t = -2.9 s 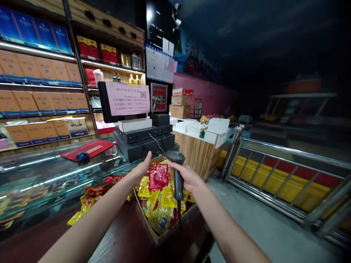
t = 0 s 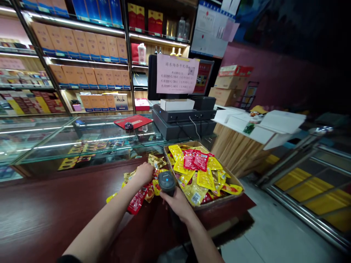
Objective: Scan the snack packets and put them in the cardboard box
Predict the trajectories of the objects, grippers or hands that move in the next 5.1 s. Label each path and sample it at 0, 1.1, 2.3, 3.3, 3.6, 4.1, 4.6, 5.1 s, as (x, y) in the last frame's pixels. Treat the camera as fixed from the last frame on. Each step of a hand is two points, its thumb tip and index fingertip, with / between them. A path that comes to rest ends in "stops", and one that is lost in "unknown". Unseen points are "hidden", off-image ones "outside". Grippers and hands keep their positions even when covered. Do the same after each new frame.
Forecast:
black handheld barcode scanner: (169, 194) (152, 190) (225, 156) (171, 176) (158, 201) (159, 203) (160, 194) (159, 196)
red snack packet: hidden (144, 158) (200, 151) (205, 164) stops
red snack packet: (137, 201) (137, 201) (137, 201) (137, 201) (137, 201) (141, 198) (142, 180) (147, 172)
left hand: (154, 175)/(156, 172) (145, 161)/(145, 160) (191, 133)/(202, 146) unknown
right hand: (159, 191)/(161, 191) (140, 187)/(143, 191) (213, 147)/(210, 145) (161, 171)/(160, 168) (146, 198)/(146, 196) (148, 202)/(149, 195) (149, 197)/(151, 184) (146, 194)/(149, 197)

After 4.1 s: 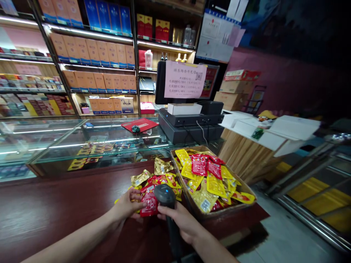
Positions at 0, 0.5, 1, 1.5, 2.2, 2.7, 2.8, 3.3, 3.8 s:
black handheld barcode scanner: (168, 209) (171, 200) (170, 202) (170, 202) (217, 190) (232, 164) (231, 165) (186, 184) (163, 190)
red snack packet: (149, 203) (151, 185) (155, 176) (155, 177) (192, 182) (205, 166) stops
left hand: (148, 201)/(142, 193) (156, 183)/(154, 179) (159, 182)/(157, 176) (160, 184)/(158, 178) (185, 156)/(195, 173) (199, 139)/(203, 152) (196, 140)/(201, 153) (155, 156)/(164, 169) (151, 183)/(151, 180)
right hand: (158, 207)/(158, 200) (160, 202)/(160, 189) (157, 199)/(159, 203) (157, 200)/(158, 203) (207, 181)/(202, 175) (221, 154)/(221, 155) (219, 155)/(219, 155) (176, 178)/(175, 176) (152, 185)/(152, 182)

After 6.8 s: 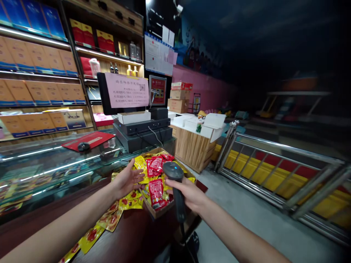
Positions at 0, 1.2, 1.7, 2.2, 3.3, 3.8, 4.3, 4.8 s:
black handheld barcode scanner: (177, 186) (110, 222) (114, 217) (122, 207) (127, 203) (167, 178) (184, 171) (133, 197)
gold foil snack packet: hidden (97, 212) (101, 212) (107, 202) hidden (153, 184) (169, 186) (169, 186)
left hand: (135, 159)/(146, 170) (91, 207)/(94, 206) (108, 215)/(104, 212) (109, 200)/(103, 192) unknown
right hand: (166, 181)/(166, 177) (94, 228)/(99, 216) (101, 218)/(103, 214) (108, 210)/(113, 206) (112, 207)/(117, 195) (156, 178)/(157, 174) (174, 169)/(173, 164) (120, 199)/(121, 191)

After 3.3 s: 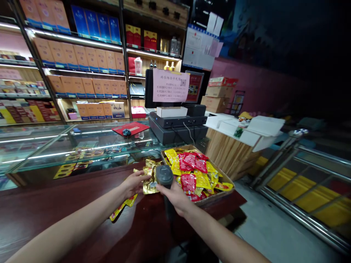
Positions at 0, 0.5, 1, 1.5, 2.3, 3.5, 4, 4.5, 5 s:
black handheld barcode scanner: (166, 186) (208, 175) (229, 172) (172, 182) (141, 183) (159, 189) (160, 187) (175, 175) (231, 172)
gold foil snack packet: hidden (187, 177) (203, 183) stops
gold foil snack packet: hidden hidden hidden hidden (132, 181) (151, 164) (151, 165) (159, 169) (203, 165)
right hand: (156, 185)/(158, 177) (197, 172)/(196, 169) (217, 167)/(214, 163) (162, 180)/(162, 175) (132, 177)/(135, 178) (149, 183)/(152, 185) (150, 182)/(153, 182) (166, 171)/(167, 168) (221, 165)/(219, 163)

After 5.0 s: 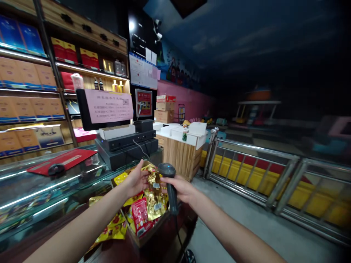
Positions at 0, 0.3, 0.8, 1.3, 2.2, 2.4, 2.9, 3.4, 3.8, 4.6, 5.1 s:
black handheld barcode scanner: (169, 183) (179, 179) (137, 199) (65, 257) (76, 246) (88, 244) (87, 250) (92, 237) (116, 214) (150, 165) (95, 243)
gold foil snack packet: (153, 180) (166, 188) stops
yellow snack packet: outside outside outside outside (68, 258) (77, 243) (77, 245) (80, 243) (97, 222) (134, 172) (134, 172)
left hand: (145, 160)/(156, 171) (150, 159)/(159, 169) (101, 172)/(116, 182) (14, 248)/(34, 259) (64, 239)/(68, 240) (72, 238)/(67, 236) (77, 237)/(76, 231) (79, 236)/(77, 232) (88, 198)/(102, 205) (115, 158)/(126, 167) (16, 241)/(47, 241)
right hand: (160, 179)/(160, 176) (169, 175)/(170, 174) (125, 197)/(126, 192) outside/(47, 259) (52, 257)/(59, 247) (67, 249)/(77, 245) (67, 251)/(77, 254) (72, 244)/(80, 237) (100, 214)/(103, 208) (143, 161)/(144, 163) (77, 247)/(82, 239)

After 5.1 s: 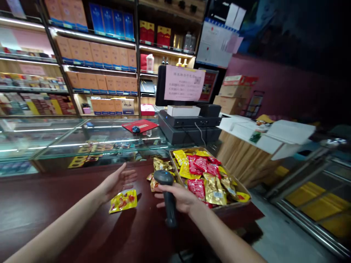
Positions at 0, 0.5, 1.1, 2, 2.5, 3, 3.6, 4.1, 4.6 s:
black handheld barcode scanner: (167, 192) (142, 196) (156, 178) (155, 184) (172, 171) (227, 157) (204, 163) (163, 171) (165, 172)
yellow snack packet: (123, 201) (123, 201) (141, 178) (149, 158) (156, 162) (205, 151) (207, 158) (209, 164) (209, 164)
left hand: (128, 163)/(137, 172) (121, 210)/(125, 195) (142, 181)/(145, 176) (149, 159)/(150, 159) (154, 151)/(159, 159) (194, 130)/(207, 146) (168, 136)/(175, 150) (148, 153)/(151, 157) (157, 170)/(156, 168)
right hand: (158, 187)/(157, 183) (131, 192)/(136, 193) (147, 173)/(149, 171) (145, 180)/(149, 182) (161, 168)/(163, 162) (215, 149)/(214, 148) (194, 157)/(194, 156) (157, 161)/(158, 163) (158, 164)/(158, 166)

